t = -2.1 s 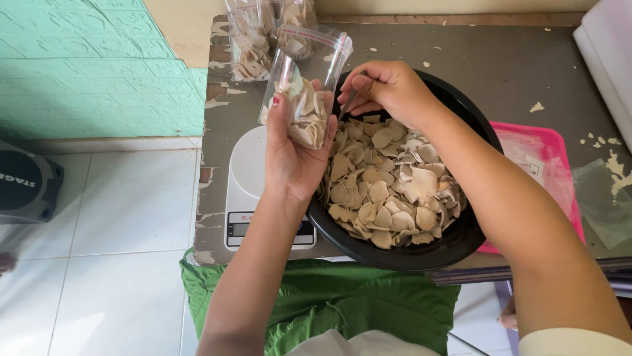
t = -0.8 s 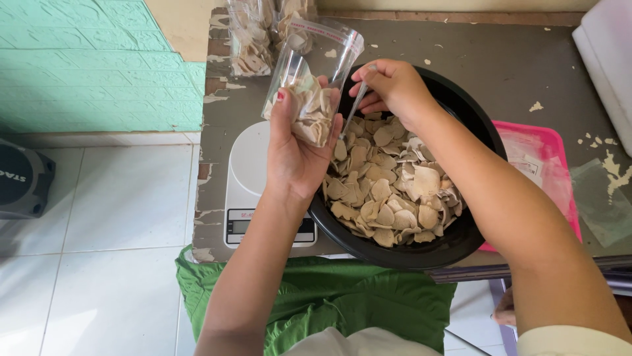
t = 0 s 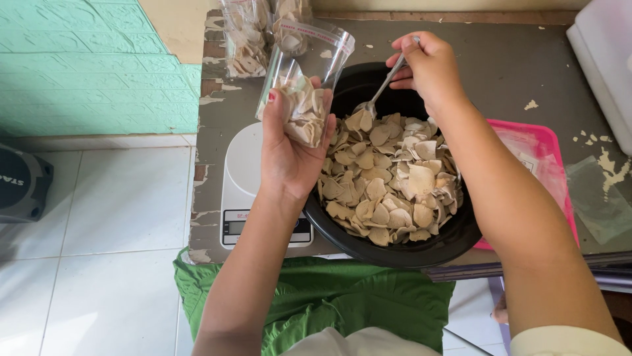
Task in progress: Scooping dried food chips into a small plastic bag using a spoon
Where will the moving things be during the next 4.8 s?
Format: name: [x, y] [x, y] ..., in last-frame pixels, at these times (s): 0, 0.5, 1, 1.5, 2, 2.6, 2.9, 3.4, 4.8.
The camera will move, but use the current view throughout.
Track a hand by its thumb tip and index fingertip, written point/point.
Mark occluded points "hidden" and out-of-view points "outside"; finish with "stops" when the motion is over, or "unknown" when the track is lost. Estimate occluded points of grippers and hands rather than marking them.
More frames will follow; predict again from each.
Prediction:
metal spoon: [381, 90] [381, 80] [388, 79] [377, 91] [382, 97] [383, 103] [380, 102] [381, 111] [387, 104]
right hand: [406, 40]/[393, 49] [399, 40]/[389, 48] [404, 37]/[396, 42] [382, 61]/[375, 65] [394, 54]/[386, 65] [392, 63]/[384, 74] [387, 63]/[380, 75] [389, 67]/[383, 79] [396, 57]/[385, 66]

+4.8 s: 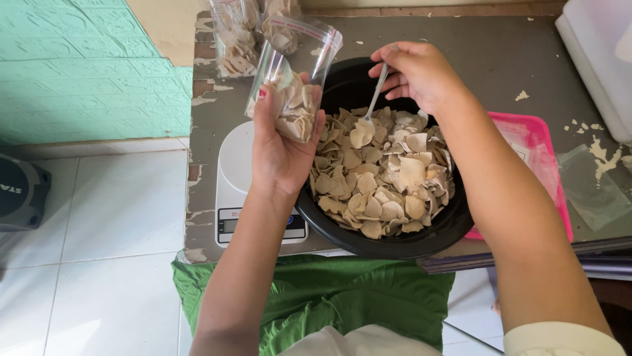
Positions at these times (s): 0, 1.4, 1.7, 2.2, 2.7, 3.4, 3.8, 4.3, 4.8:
metal spoon: [375, 98] hidden [411, 12] [380, 84] [388, 73] [370, 89] [370, 97] [361, 82] [358, 89]
left hand: [264, 90]/[292, 77] [274, 89]/[306, 88] [279, 91]/[298, 90] [286, 101]/[298, 75] [280, 97]/[286, 79] [256, 99]/[280, 72] [249, 91]/[286, 74] stops

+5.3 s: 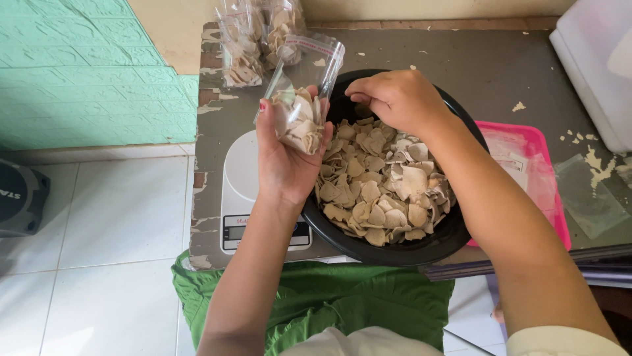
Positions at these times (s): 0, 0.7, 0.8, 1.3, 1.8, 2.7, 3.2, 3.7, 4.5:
metal spoon: [362, 107] [370, 106] [369, 103] [373, 102] [371, 107] [365, 113] [369, 109] [373, 117] [375, 122]
right hand: [362, 94]/[348, 93] [378, 85]/[361, 86] [370, 71]/[363, 79] [380, 68]/[371, 79] [383, 66]/[374, 77] [377, 74]/[367, 85] [387, 65]/[375, 75] [383, 78]/[373, 88] [381, 82]/[374, 94]

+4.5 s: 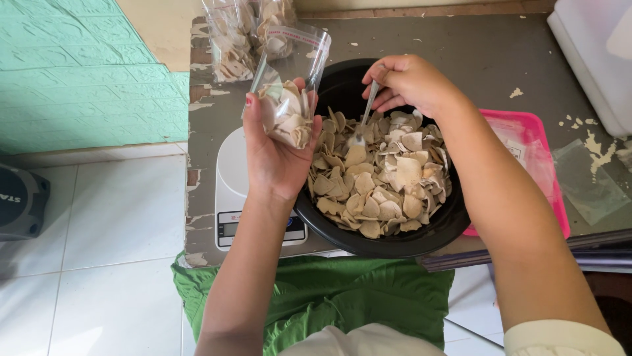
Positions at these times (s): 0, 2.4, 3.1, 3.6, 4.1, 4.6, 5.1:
small clear plastic bag of chips: [288, 87] [290, 86] [301, 80] [270, 134] [224, 162] [250, 163] [247, 163]
metal spoon: [366, 113] [404, 86] [378, 69] [337, 123] hidden hidden hidden
left hand: [252, 97]/[288, 84] [264, 93]/[285, 82] [261, 108]/[289, 75] [276, 171]/[258, 107] [213, 157]/[211, 160] [244, 146]/[236, 144] [233, 139]/[225, 130]
right hand: [371, 71]/[365, 84] outside [344, 75]/[349, 79] [295, 135]/[310, 132] [330, 99]/[310, 61] [335, 101]/[315, 66] [337, 100]/[319, 68]

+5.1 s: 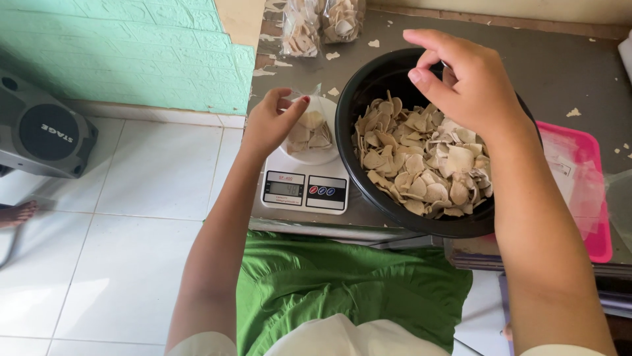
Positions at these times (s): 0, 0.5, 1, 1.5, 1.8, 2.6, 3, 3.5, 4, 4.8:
small clear plastic bag of chips: [308, 127] [309, 125] [312, 125] [325, 67] [344, 20] stops
left hand: [304, 99]/[291, 93] [283, 94]/[275, 91] [315, 119]/[292, 99] [323, 76]/[322, 58] [340, 31]/[342, 23] [348, 28]/[345, 15] [339, 22]/[337, 18] [346, 25]/[339, 17] [349, 30]/outside [298, 47]/[303, 28]
right hand: [417, 72]/[409, 37] [420, 71]/[412, 36] [417, 75]/[408, 41] [399, 90]/[391, 53] [405, 90]/[402, 45] [414, 96]/[407, 50] [413, 96]/[406, 49] [414, 95]/[407, 49] [414, 96]/[407, 48] [411, 99]/[406, 50]

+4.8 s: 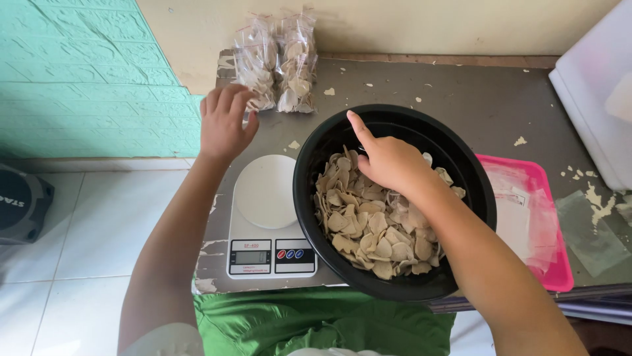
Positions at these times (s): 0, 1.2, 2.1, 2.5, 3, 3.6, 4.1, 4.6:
left hand: [251, 111]/[253, 95] [298, 108]/[306, 71] [299, 110]/[310, 76] [290, 101]/[298, 75] [250, 108]/[230, 71] [248, 116]/[229, 80] [257, 146]/[240, 109] [271, 190]/[259, 160]
right hand: [364, 162]/[354, 115] [361, 163]/[354, 116] [360, 162]/[354, 113] [360, 158]/[354, 112] [355, 160]/[352, 113] [356, 166]/[351, 115] [377, 149]/[380, 95] [509, 220]/[516, 204]

